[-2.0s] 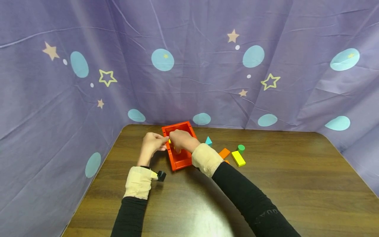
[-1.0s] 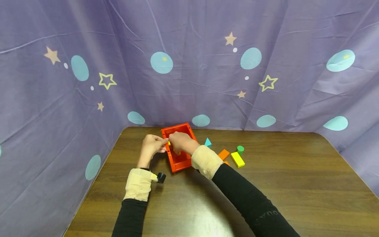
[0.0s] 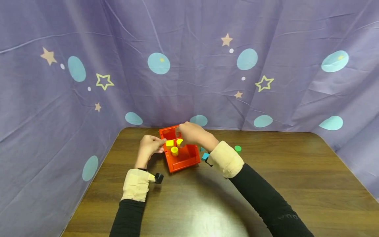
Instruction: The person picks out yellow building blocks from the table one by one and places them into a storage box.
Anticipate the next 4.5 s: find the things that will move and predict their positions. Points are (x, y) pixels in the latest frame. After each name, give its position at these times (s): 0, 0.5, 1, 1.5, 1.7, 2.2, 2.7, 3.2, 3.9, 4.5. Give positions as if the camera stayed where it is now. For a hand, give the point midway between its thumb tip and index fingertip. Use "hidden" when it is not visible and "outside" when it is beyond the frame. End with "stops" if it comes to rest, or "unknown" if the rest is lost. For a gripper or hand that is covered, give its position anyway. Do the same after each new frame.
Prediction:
right hand: (175, 144) (190, 142) (211, 142) (226, 149) (228, 152) (233, 160) stops

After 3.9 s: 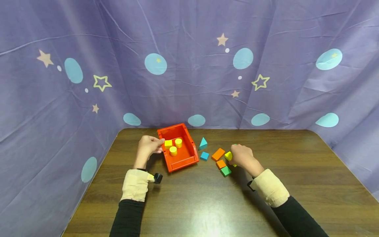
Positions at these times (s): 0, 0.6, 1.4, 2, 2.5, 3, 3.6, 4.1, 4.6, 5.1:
yellow rectangular block: (231, 159) (231, 159) (231, 159) (232, 157) (231, 151) (227, 142) (220, 133) (215, 126) (206, 123) (195, 125)
right hand: (228, 161) (229, 161) (230, 160) (230, 158) (228, 153) (225, 146) (217, 134) (212, 128) (203, 125) (193, 126)

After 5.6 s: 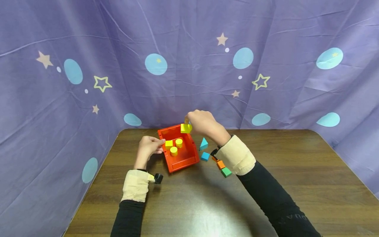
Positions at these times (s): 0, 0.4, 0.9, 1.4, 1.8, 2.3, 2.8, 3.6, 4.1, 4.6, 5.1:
yellow rectangular block: (187, 128) (182, 132) (179, 135) (178, 139) (178, 143) (178, 147) (177, 148) (179, 155) stops
right hand: (184, 128) (181, 132) (179, 131) (177, 139) (176, 143) (176, 146) (174, 148) (176, 154) stops

